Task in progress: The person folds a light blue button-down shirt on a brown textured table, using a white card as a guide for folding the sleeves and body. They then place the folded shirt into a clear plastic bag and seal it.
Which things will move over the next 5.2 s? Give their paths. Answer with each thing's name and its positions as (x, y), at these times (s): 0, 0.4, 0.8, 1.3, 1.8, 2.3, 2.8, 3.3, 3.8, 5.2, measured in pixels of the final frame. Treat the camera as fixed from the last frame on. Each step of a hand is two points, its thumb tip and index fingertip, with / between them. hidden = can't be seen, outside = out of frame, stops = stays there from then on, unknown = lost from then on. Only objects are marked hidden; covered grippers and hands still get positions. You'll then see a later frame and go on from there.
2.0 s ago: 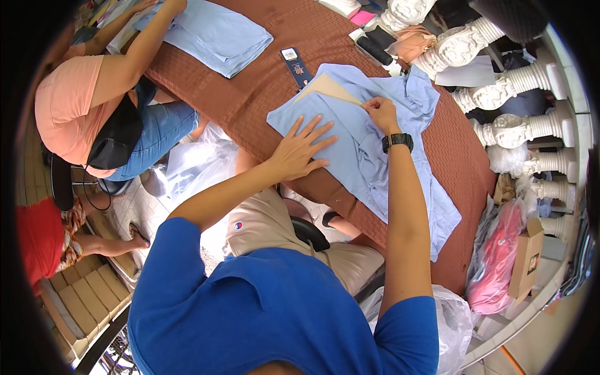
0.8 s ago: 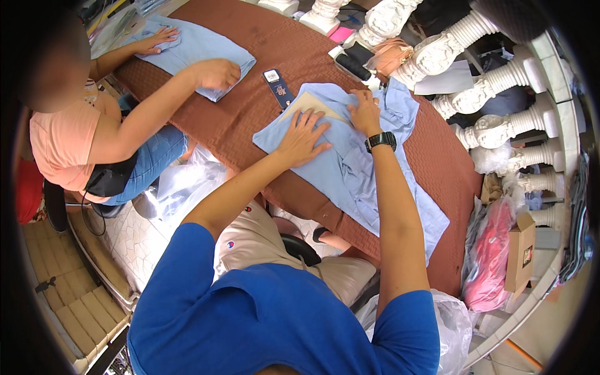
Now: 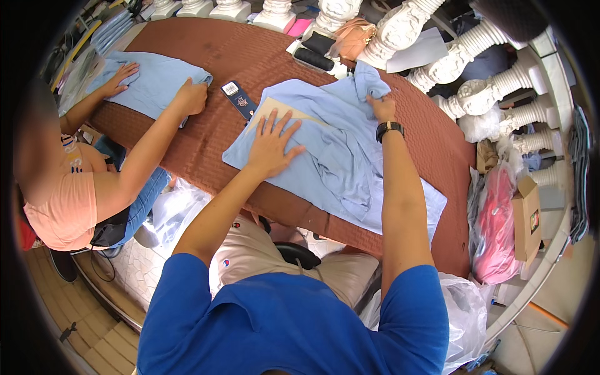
light blue button-down shirt: (333, 150) (335, 157) (333, 176) (328, 168) (328, 164) (333, 167) (342, 175) (350, 178) (346, 174) (336, 177)
left hand: (302, 146)/(301, 121) (291, 139)/(295, 120) (287, 142)/(286, 119) (247, 106)/(248, 97) (261, 87)/(259, 85) (281, 97)/(278, 94) (276, 98)/(272, 96) (314, 102)/(311, 99) (349, 130)/(341, 126) (267, 225)/(263, 212)
right hand: (366, 94)/(378, 93) (381, 105)/(378, 94) (326, 223)/(321, 207) (365, 145)/(368, 137) (362, 134)/(365, 135) (396, 140)/(396, 133) (432, 189)/(436, 184) (441, 191)/(446, 190) (437, 188)/(438, 190) (292, 249)/(287, 239)

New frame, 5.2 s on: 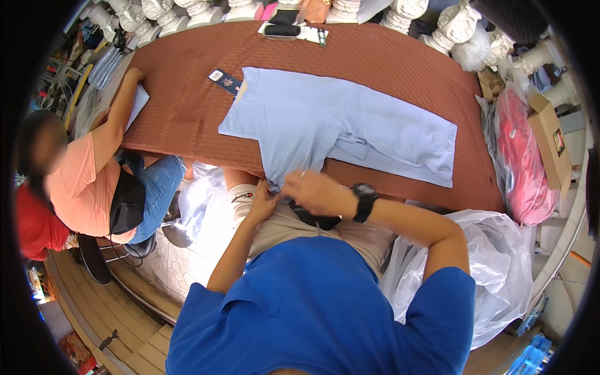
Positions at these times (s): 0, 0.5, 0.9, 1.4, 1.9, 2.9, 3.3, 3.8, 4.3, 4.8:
light blue button-down shirt: (333, 127) (348, 123) (348, 121) (345, 122) (348, 123) (353, 124) (344, 125) (352, 124) (336, 119) (332, 119)
left hand: (280, 190)/(274, 179) (255, 138)/(268, 125) (256, 94)/(269, 83) (263, 86)/(257, 82) (323, 109)/(322, 87) (440, 173)/(442, 166) (408, 140)/(408, 119) (410, 108)/(402, 101) (391, 135)/(399, 113) (405, 169)/(415, 153)
right hand: (297, 201)/(290, 191) (315, 137)/(303, 117) (401, 113)/(401, 109) (396, 112)/(404, 100) (367, 106)/(383, 93) (446, 148)/(448, 161) (436, 146)/(442, 146) (433, 126)/(438, 115) (428, 131)/(428, 129) (415, 120)/(412, 111)

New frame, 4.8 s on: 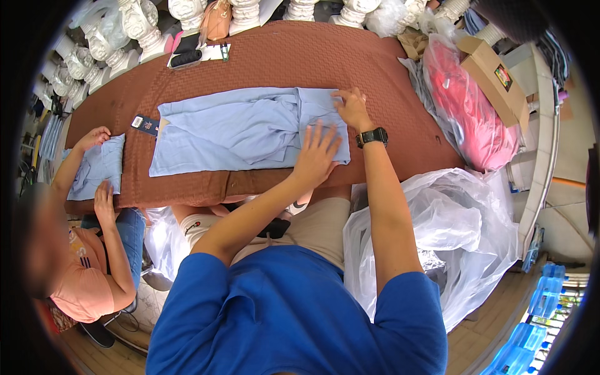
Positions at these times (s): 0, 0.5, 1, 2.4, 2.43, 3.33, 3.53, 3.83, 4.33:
light blue button-down shirt: (251, 129) (252, 128) (249, 128) (243, 128) (241, 128) (208, 133) (206, 135) (205, 137) (198, 98)
left hand: (336, 156)/(341, 137) (329, 145)/(331, 135) (301, 108)/(300, 106) (338, 137)/(327, 129) (332, 133)/(319, 126) (168, 153)/(170, 151) (166, 160)/(162, 163) (166, 165)/(158, 168) (143, 102)/(136, 104)
right hand: (338, 104)/(333, 95) (326, 100)/(320, 94) (321, 114)/(318, 105) (335, 85)/(332, 79) (332, 80)/(328, 76) (172, 101)/(176, 92) (172, 107)/(175, 98) (169, 109)/(174, 101) (199, 31)/(206, 28)

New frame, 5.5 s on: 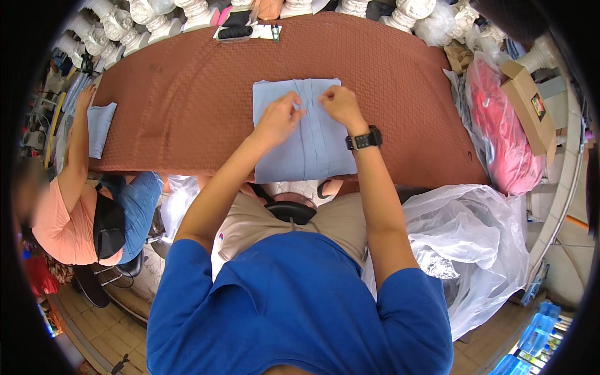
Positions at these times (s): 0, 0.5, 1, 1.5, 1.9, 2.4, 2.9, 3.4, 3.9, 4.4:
left hand: (299, 110)/(297, 101) (292, 118)/(297, 107) (296, 90)/(301, 84) (294, 82)/(293, 75) (286, 87)/(289, 75) (296, 124)/(296, 122) (298, 158)/(312, 156) (295, 181)/(305, 175) (295, 186)/(302, 183) (303, 197)/(298, 189)
right hand: (323, 96)/(328, 95) (311, 97)/(317, 97) (311, 91)/(309, 88) (312, 78)/(309, 73) (320, 79)/(324, 76) (317, 111)/(324, 110) (325, 167)/(335, 166) (323, 171)/(332, 172) (318, 180)/(321, 180) (320, 178)/(327, 178)

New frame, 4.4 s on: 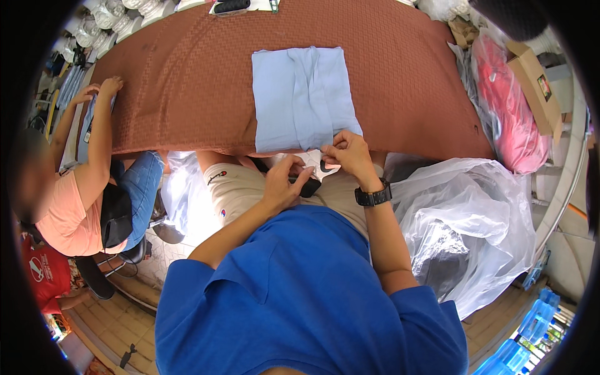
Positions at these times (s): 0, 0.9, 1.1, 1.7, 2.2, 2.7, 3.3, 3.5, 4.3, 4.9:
left hand: (307, 166)/(302, 159) (294, 151)/(292, 149) (274, 155)/(272, 153) (285, 92)/(284, 79) (296, 65)/(291, 53) (302, 54)/(299, 48) (292, 45)/(290, 38) (301, 74)/(293, 72) (300, 77)/(298, 62) (291, 87)/(300, 84)
right hand: (324, 147)/(331, 146) (323, 145)/(329, 147) (323, 150)/(331, 150) (319, 81)/(323, 77) (321, 61)/(320, 51) (317, 44)/(310, 43) (321, 49)/(327, 43) (319, 58)/(326, 55) (313, 68)/(312, 59) (315, 86)/(312, 74)

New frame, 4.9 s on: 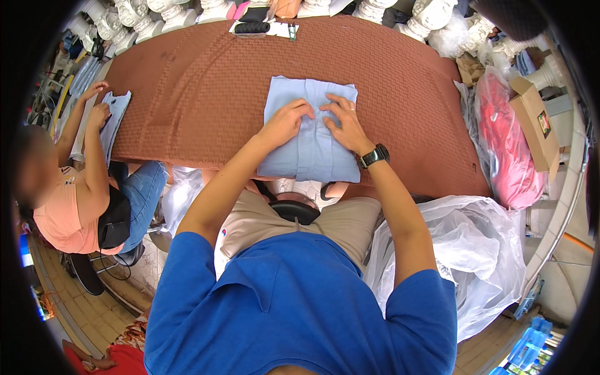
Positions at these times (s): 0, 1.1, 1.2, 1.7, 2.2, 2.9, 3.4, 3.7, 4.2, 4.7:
left hand: (303, 119)/(311, 117) (318, 143)/(317, 111) (314, 143)/(312, 111) (299, 186)/(297, 182) (292, 178)/(283, 168) (324, 129)/(316, 107) (317, 133)/(318, 116) (318, 135)/(316, 118) (319, 136)/(316, 119) (286, 91)/(261, 79)
right hand: (325, 120)/(324, 108) (309, 113)/(316, 93) (310, 114)/(315, 94) (301, 122)/(310, 101) (300, 121)/(310, 99) (304, 114)/(318, 90) (321, 107)/(320, 93) (320, 103)/(318, 95) (317, 104)/(316, 95) (345, 93)/(360, 81)

